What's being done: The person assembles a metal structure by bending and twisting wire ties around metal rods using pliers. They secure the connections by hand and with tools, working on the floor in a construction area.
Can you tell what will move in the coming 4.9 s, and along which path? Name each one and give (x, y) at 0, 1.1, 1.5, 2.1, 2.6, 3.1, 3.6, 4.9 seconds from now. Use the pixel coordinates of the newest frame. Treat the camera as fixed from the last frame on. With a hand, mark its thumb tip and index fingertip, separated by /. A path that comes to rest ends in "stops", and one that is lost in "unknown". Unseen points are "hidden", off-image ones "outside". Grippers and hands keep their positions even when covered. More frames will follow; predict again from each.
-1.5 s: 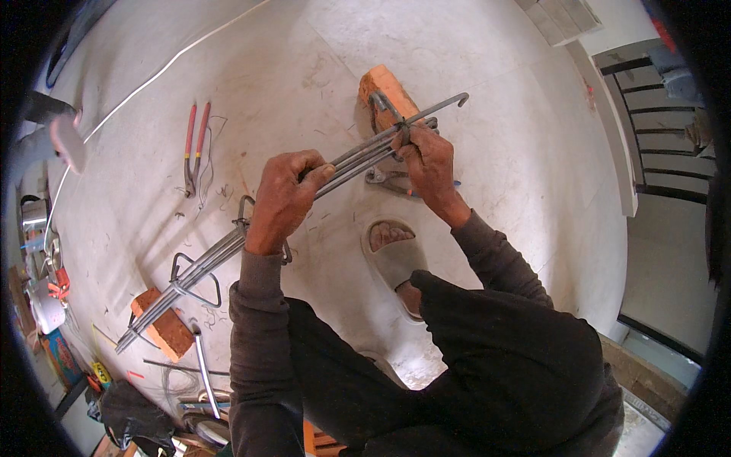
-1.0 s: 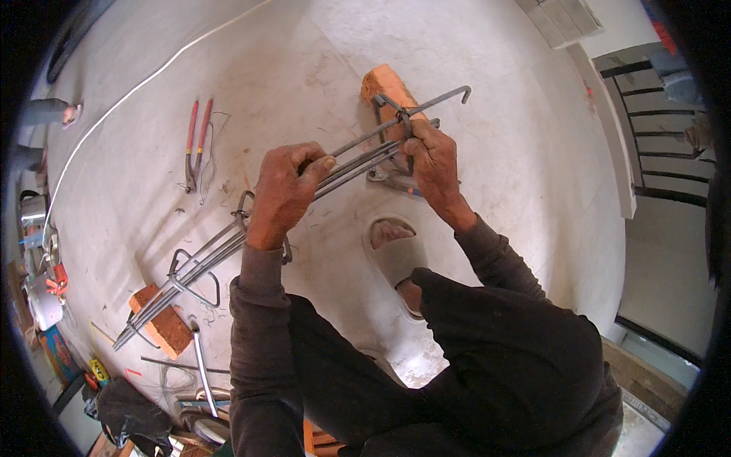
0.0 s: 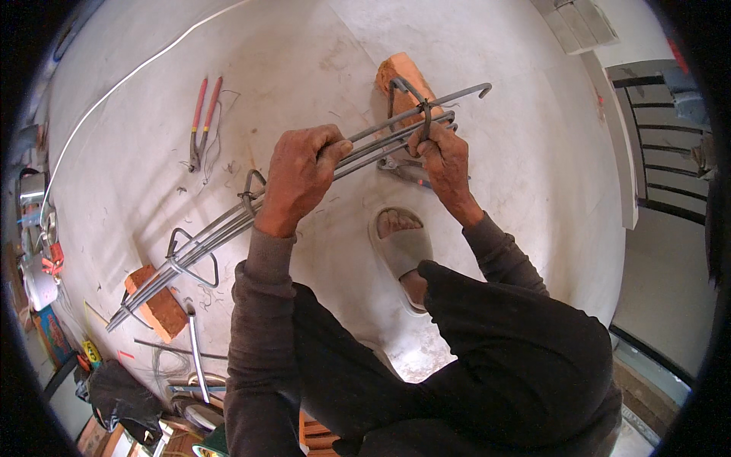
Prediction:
red-handled pliers: (201, 128) (201, 128) (201, 128) (201, 128) (201, 128) (201, 128) (210, 123) (439, 142)
left hand: (346, 144)/(333, 151) (346, 165)/(341, 156) (352, 161)/(342, 160) (359, 154)/(349, 151) (358, 156)/(345, 149) (184, 155)/(178, 154) (210, 153)/(200, 151) (372, 143)/(359, 131)
right hand: (425, 141)/(419, 145) (456, 122)/(453, 113) (424, 131)/(425, 123) (427, 122)/(429, 122) (442, 117)/(432, 105) (458, 137)/(448, 120) (423, 183)/(413, 179) (467, 183)/(461, 167)

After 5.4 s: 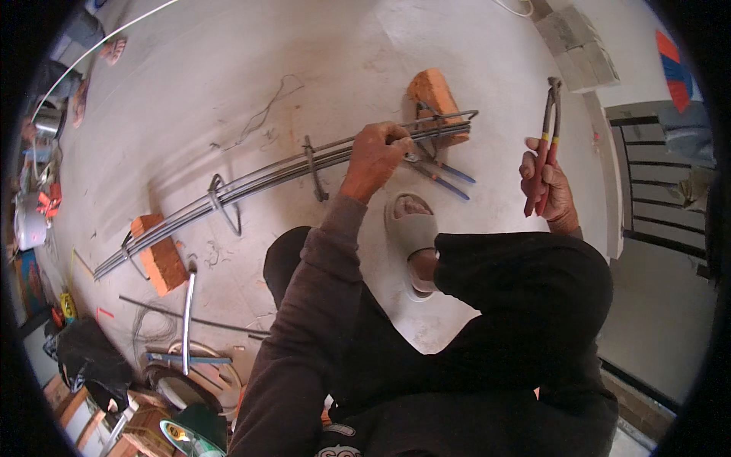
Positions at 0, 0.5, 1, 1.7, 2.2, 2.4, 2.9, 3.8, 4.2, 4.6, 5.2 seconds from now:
red-handled pliers: (547, 144) (513, 155) (508, 116) (497, 116) (493, 112) (491, 114) (492, 132) (489, 120) (488, 123) (481, 122) (484, 131)
left hand: (408, 145)/(405, 142) (428, 137)/(418, 112) (439, 141)/(430, 119) (437, 141)/(430, 117) (442, 142)/(431, 117) (441, 141)/(429, 117) (439, 142)/(430, 119) (443, 142)/(429, 120) (442, 139)/(429, 120) (440, 141)/(422, 119) (492, 144)/(487, 125)
right hand: (545, 169)/(522, 151) (529, 193)/(508, 160) (535, 125)/(514, 90) (513, 126)/(499, 88) (505, 119)/(500, 86) (505, 119)/(501, 88) (513, 133)/(512, 119) (508, 119)/(502, 104) (514, 121)/(511, 106) (498, 120)/(498, 114) (509, 134)/(509, 124)

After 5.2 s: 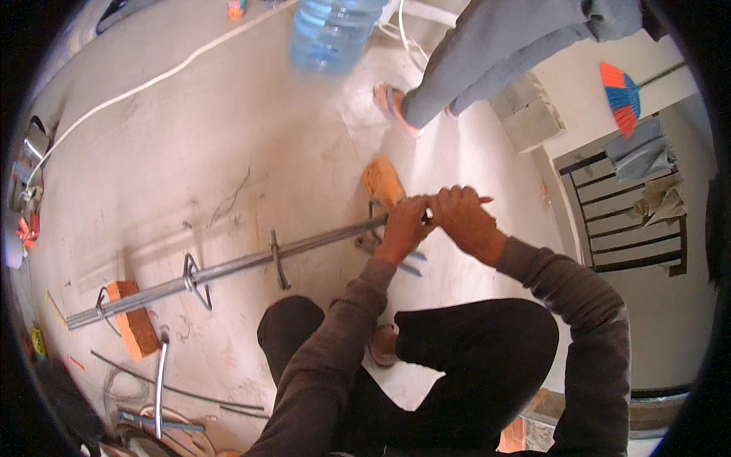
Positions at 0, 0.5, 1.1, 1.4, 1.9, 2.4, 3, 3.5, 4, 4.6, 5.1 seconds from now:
red-handled pliers: (429, 210) (434, 222) (439, 222) (437, 210) (436, 217) (432, 222) (436, 227) (435, 227) (439, 211) (426, 229) (417, 238)
left hand: (436, 221)/(431, 205) (432, 233)/(431, 203) (402, 222)/(383, 203) (396, 224)/(381, 202) (399, 225)/(385, 198) (400, 225)/(384, 203) (395, 225)/(385, 206) (399, 224)/(384, 200) (391, 225)/(384, 204) (394, 222)/(383, 203) (395, 225)/(382, 197)
right hand: (450, 211)/(450, 203) (456, 239)/(447, 236) (461, 236)/(462, 231) (465, 212)/(461, 200) (458, 235)/(464, 218) (459, 241)/(451, 241) (455, 239)/(451, 228) (452, 246)/(457, 239) (460, 221)/(459, 209) (460, 237)/(444, 231) (435, 267)/(418, 241)

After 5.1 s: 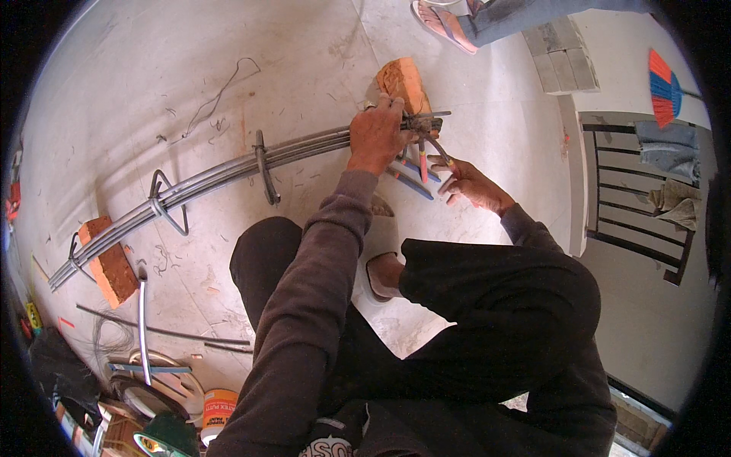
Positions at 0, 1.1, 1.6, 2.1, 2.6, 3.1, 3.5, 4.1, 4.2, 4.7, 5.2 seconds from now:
red-handled pliers: (434, 155) (459, 176) (471, 154) (465, 119) (467, 124) (465, 112) (469, 117) (466, 114) (464, 113) (469, 117) (470, 132)
left hand: (411, 136)/(399, 102) (409, 138)/(397, 108) (403, 131)/(403, 107) (404, 131)/(403, 106) (404, 131)/(406, 106) (403, 131)/(405, 105) (403, 132)/(404, 108) (413, 113)/(409, 85) (420, 104)/(417, 73) (468, 133)/(465, 88) (459, 137)/(463, 126)
right hand: (452, 192)/(434, 159) (477, 198)/(451, 190) (493, 179)/(475, 159) (492, 133)/(476, 96) (493, 136)/(484, 102) (486, 107)/(485, 89) (490, 122)/(487, 103) (491, 110)/(482, 94) (488, 108)/(482, 92) (488, 116)/(482, 99) (496, 148)/(495, 128)

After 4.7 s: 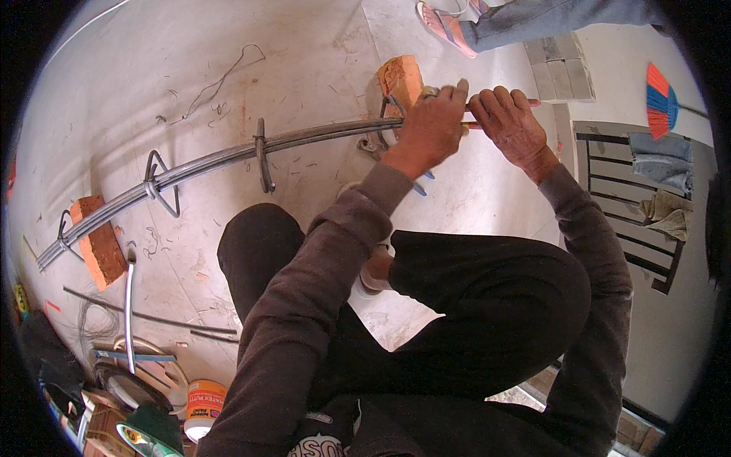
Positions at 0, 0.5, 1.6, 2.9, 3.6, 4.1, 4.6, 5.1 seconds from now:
red-handled pliers: (466, 115) (466, 130) (466, 139) (456, 149) (466, 143) (457, 161) (449, 164) (451, 166)
left hand: (465, 131)/(464, 87) (455, 135)/(459, 124) (388, 124)/(397, 98) (440, 151)/(447, 134) (389, 121)/(407, 94) (386, 122)/(407, 94) (391, 123)/(406, 92) (389, 127)/(407, 96)
right hand: (485, 116)/(480, 99) (490, 147)/(490, 128) (490, 150)/(489, 134) (482, 170)/(461, 168) (482, 157)/(485, 141) (469, 186)/(471, 176) (463, 190)/(450, 178) (459, 201)/(450, 183)

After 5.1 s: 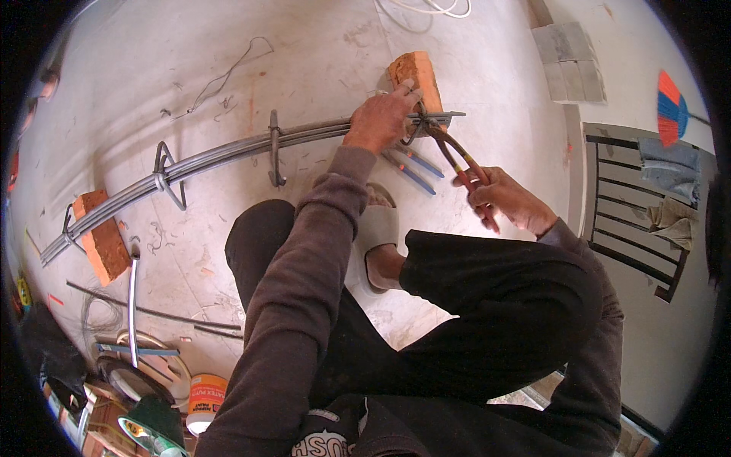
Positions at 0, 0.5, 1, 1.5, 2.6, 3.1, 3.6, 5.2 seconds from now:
red-handled pliers: (463, 166) (469, 157) (480, 137) (476, 148) (484, 144) (477, 164) (459, 168) (442, 175)
left hand: (400, 124)/(419, 92) (402, 122)/(419, 93) (403, 124)/(416, 92) (410, 132)/(414, 92) (481, 158)/(485, 127) (465, 162)/(475, 149) (401, 128)/(416, 89) (397, 119)/(414, 87)
right hand: (470, 202)/(460, 183) (485, 197)/(486, 180) (504, 147)/(502, 134) (493, 170)/(496, 169) (495, 148)/(501, 133) (495, 196)/(480, 191) (469, 198)/(478, 177) (466, 208)/(434, 176)

